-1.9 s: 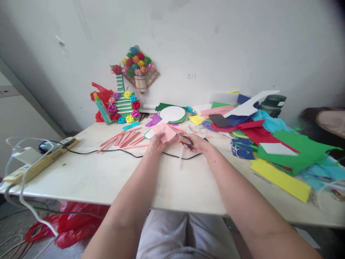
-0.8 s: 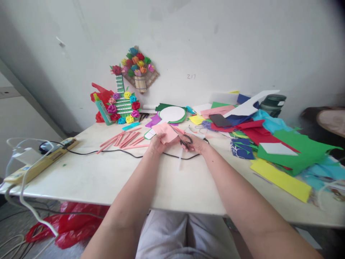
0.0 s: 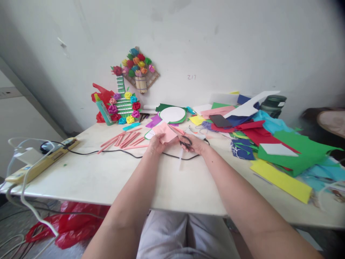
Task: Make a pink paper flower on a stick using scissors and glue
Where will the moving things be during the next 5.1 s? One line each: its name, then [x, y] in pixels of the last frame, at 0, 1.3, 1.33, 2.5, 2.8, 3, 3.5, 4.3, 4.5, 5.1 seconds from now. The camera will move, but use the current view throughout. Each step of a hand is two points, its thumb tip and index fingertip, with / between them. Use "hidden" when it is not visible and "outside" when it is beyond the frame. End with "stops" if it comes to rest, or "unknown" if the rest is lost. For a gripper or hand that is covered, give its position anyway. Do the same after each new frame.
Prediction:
black-handled scissors: [183, 140] [184, 138] [184, 138] [183, 140] [183, 141] [183, 140] [186, 141] [190, 141] [190, 141] [185, 141]
right hand: [178, 136]/[181, 143] [181, 134]/[181, 142] [181, 134]/[181, 141] [180, 137]/[178, 145] [180, 137]/[179, 144] [180, 135]/[180, 143] [181, 138]/[181, 146] [187, 138]/[186, 145] [186, 138]/[185, 145] [182, 136]/[181, 143]

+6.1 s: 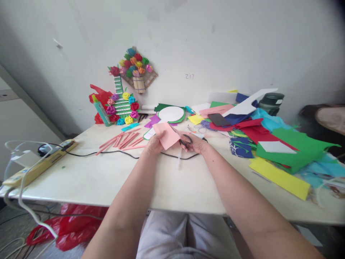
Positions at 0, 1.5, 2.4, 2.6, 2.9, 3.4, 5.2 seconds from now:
small pink paper piece: [167, 135] [170, 140] [169, 140] [169, 141] stops

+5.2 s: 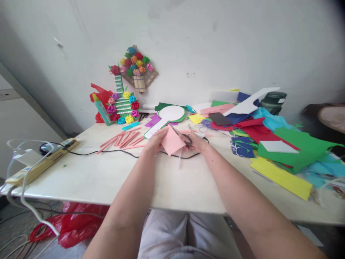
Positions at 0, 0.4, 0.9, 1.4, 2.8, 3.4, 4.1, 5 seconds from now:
black-handled scissors: [183, 137] [183, 137] [183, 137] [183, 137] [159, 136] [163, 138] [165, 139] [175, 142]
small pink paper piece: [172, 141] [172, 141] [173, 143] [173, 143] [151, 136] [154, 136] [156, 137] [168, 139]
large pink paper sheet: hidden hidden hidden hidden [175, 137] [177, 132] [245, 134] [245, 134]
left hand: [168, 131]/[172, 129] [168, 131]/[172, 129] [169, 132]/[173, 130] [169, 132]/[172, 130] [158, 123]/[160, 127] [162, 122]/[164, 126] [164, 123]/[167, 128] [171, 127]/[173, 127]
right hand: [177, 136]/[181, 141] [177, 136]/[181, 139] [179, 134]/[180, 141] [178, 134]/[182, 141] [182, 130]/[183, 130] [187, 132]/[186, 133] [210, 120]/[208, 124] [171, 135]/[171, 140]

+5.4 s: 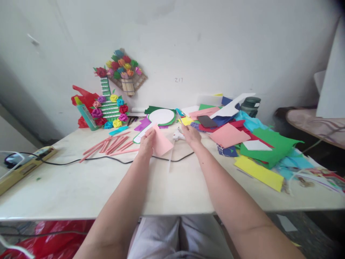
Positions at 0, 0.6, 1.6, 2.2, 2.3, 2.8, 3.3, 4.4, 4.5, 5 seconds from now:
black-handled scissors: [182, 128] hidden [203, 140] stops
small pink paper piece: [161, 142] [163, 142] [168, 141] [169, 141] [169, 141] [170, 144] [170, 145] [171, 153] stops
thin white stick: hidden hidden hidden hidden hidden [149, 136] [154, 133] [166, 137] stops
left hand: [156, 130]/[155, 131] [158, 132]/[157, 133] [160, 131]/[159, 138] [145, 142]/[142, 143] [146, 142]/[142, 143] [148, 137]/[147, 137] [154, 132]/[152, 134] [164, 142]/[161, 142] stops
right hand: [182, 124]/[181, 131] [194, 136]/[201, 138] [172, 133]/[176, 137] [174, 134]/[178, 138] [174, 133]/[178, 138] [174, 134]/[176, 137] [172, 138]/[173, 138] [171, 140]/[173, 141] [171, 140]/[173, 141] [169, 136]/[172, 138]

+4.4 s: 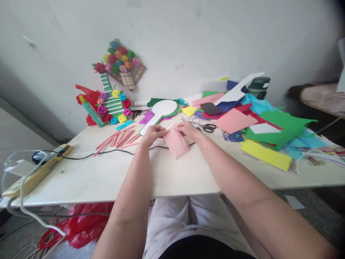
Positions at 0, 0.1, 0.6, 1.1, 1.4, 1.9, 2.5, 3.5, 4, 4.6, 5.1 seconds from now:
left hand: [168, 132]/[166, 132] [168, 132]/[166, 132] [170, 133]/[167, 134] [169, 131]/[169, 128] stops
right hand: [176, 130]/[178, 130] [175, 130]/[177, 131] [173, 126]/[176, 128] [174, 127]/[175, 126] [174, 127]/[175, 126] [173, 127]/[174, 126] [173, 127]/[174, 126] [172, 127]/[174, 126] [172, 123]/[175, 127] [172, 127]/[173, 127] [171, 127]/[173, 128]

